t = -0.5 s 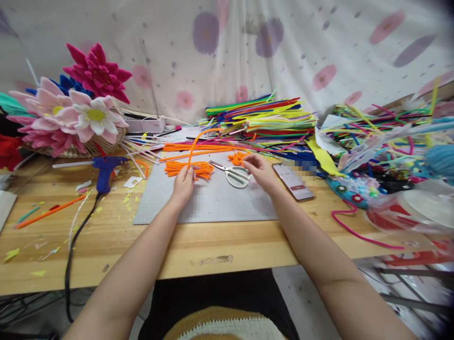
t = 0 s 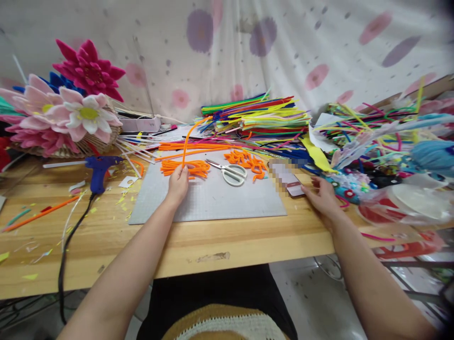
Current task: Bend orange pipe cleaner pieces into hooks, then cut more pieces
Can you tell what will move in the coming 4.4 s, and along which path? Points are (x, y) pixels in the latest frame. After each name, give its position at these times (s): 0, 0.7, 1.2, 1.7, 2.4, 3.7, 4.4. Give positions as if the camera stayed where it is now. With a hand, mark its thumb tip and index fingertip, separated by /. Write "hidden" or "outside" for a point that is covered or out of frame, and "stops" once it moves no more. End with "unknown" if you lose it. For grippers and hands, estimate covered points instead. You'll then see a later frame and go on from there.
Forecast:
orange pipe cleaner: (198, 147) (207, 158) (210, 158) (202, 145) hidden (204, 157) (214, 162)
right hand: (302, 187)/(310, 178) (282, 166)/(295, 147) (225, 145)/(225, 147) (205, 157)/(209, 160) (225, 166)/(228, 164) (231, 157)/(213, 179) (238, 153)/(216, 172)

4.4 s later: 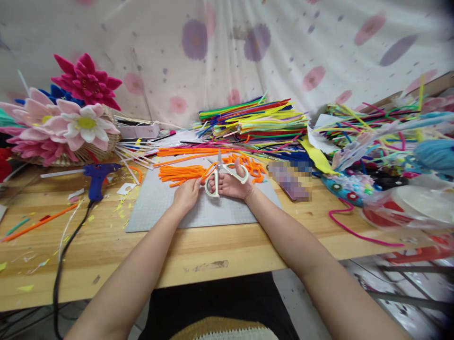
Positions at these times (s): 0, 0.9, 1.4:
orange pipe cleaner: (212, 167) (189, 163) (184, 159)
left hand: (200, 179)/(204, 184) (182, 172)/(186, 176) (176, 166)/(174, 161)
right hand: (235, 158)/(213, 177) (223, 166)/(221, 179) (221, 177)/(227, 177)

